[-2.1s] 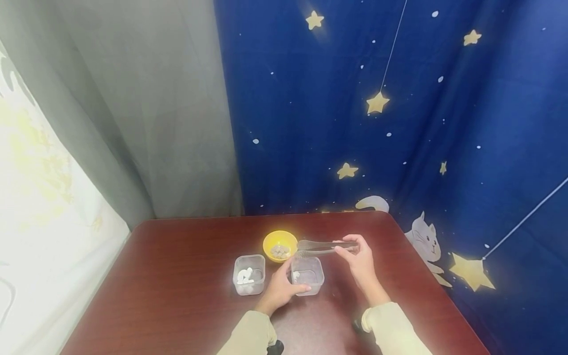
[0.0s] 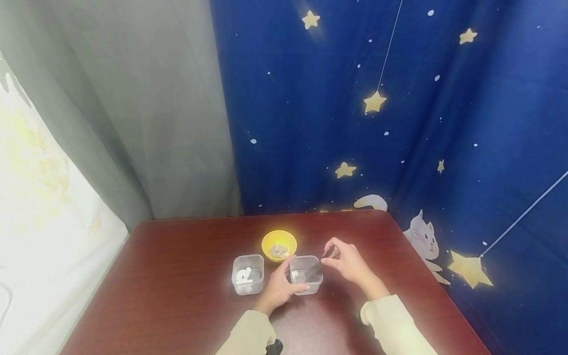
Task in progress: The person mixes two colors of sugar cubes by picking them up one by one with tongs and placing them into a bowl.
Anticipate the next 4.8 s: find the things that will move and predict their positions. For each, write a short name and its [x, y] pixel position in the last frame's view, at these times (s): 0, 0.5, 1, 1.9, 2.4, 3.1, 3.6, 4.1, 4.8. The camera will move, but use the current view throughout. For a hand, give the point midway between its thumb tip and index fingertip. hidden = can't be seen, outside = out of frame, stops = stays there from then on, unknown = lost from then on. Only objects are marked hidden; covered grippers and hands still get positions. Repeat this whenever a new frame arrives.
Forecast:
metal tongs: [320, 263] [320, 263] [324, 264] [326, 254] [325, 242] [319, 215] [318, 216] [318, 232] [314, 243]
brown sugar cube: hidden hidden hidden [298, 257] [295, 245] [288, 216] hidden hidden hidden
right hand: [319, 258] [320, 259] [329, 259] [335, 251] [337, 240] [332, 214] [332, 216] [330, 230] [325, 241]

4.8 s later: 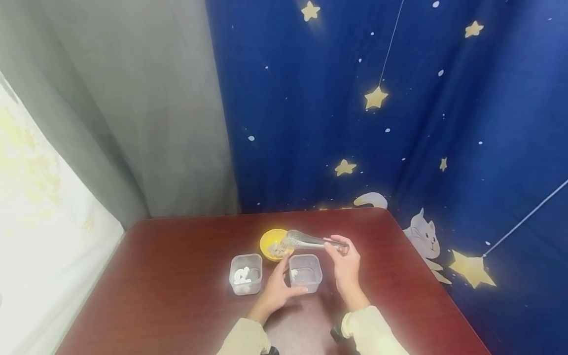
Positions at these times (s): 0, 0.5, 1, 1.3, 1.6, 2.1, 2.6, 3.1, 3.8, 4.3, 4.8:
metal tongs: [313, 243] [310, 245] [305, 250] [302, 251] [299, 253] [294, 256] [282, 263] [271, 263] [261, 265] [262, 266] [266, 262]
left hand: [293, 271] [286, 285] [274, 296] [264, 299] [253, 300] [235, 300] [226, 288] [233, 273] [238, 268] stops
right hand: [324, 241] [321, 244] [314, 247] [312, 249] [309, 250] [304, 251] [291, 260] [276, 260] [261, 261] [263, 262] [268, 260]

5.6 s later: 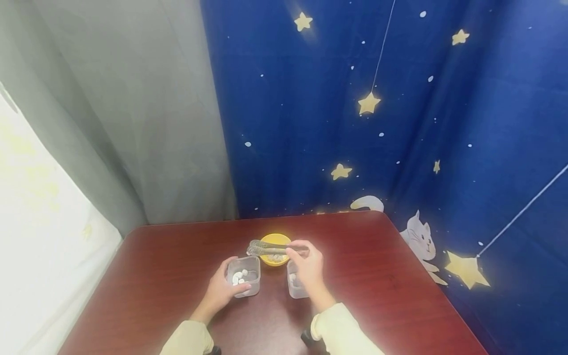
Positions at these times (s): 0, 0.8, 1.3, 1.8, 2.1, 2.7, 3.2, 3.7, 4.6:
metal tongs: [276, 248] [288, 244] [279, 252] [263, 264] [257, 268] stops
white sugar cube: [248, 253] [265, 254] hidden hidden hidden hidden hidden hidden hidden
right hand: [283, 248] [292, 243] [285, 250] [269, 260] [260, 264] stops

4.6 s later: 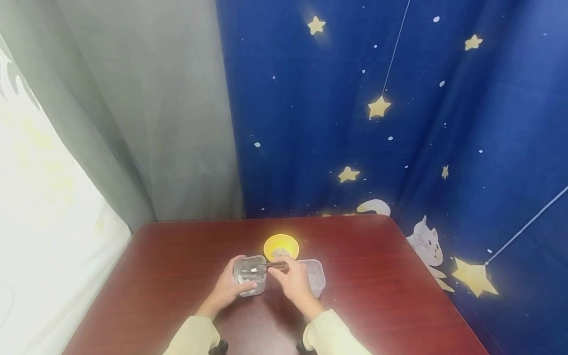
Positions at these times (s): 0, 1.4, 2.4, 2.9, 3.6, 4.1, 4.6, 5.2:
metal tongs: [264, 267] [283, 243] [293, 237] [276, 255] [264, 271] stops
right hand: [265, 267] [290, 246] [301, 242] [285, 254] [264, 270] stops

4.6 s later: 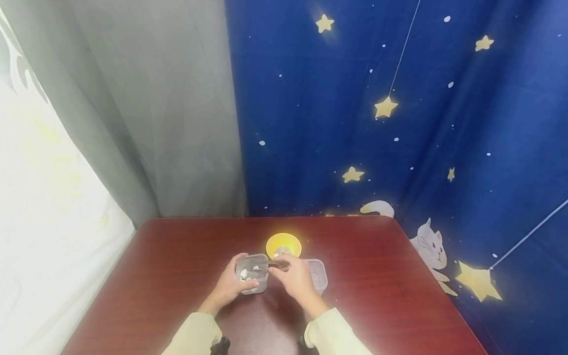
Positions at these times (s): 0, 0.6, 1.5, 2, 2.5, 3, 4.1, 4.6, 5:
metal tongs: [266, 266] [265, 267] [270, 266] [277, 258] [284, 246] [295, 232] [299, 233] [280, 252] [270, 261]
white sugar cube: [257, 268] hidden hidden hidden [255, 238] [266, 221] [280, 248] stops
right hand: [265, 266] [263, 269] [268, 266] [277, 260] [287, 249] [299, 236] [303, 238] [282, 253] [272, 261]

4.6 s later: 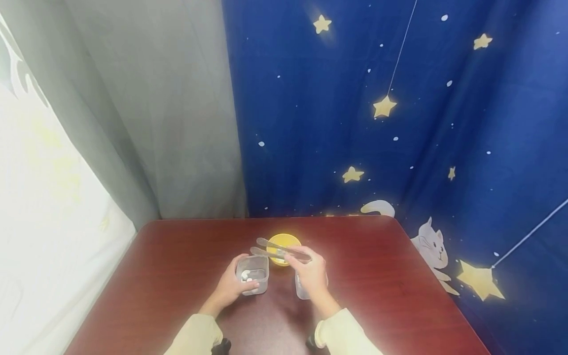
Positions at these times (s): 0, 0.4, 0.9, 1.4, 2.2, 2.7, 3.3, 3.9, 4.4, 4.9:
metal tongs: [280, 251] [270, 261] [264, 267] [263, 269] [269, 263] [276, 246] [285, 224] [301, 218] [298, 220] [282, 241]
white sugar cube: hidden hidden hidden hidden hidden [246, 241] [255, 212] [272, 202] hidden hidden
right hand: [281, 252] [272, 261] [264, 267] [262, 269] [271, 264] [279, 247] [290, 229] [306, 223] [304, 227] [286, 242]

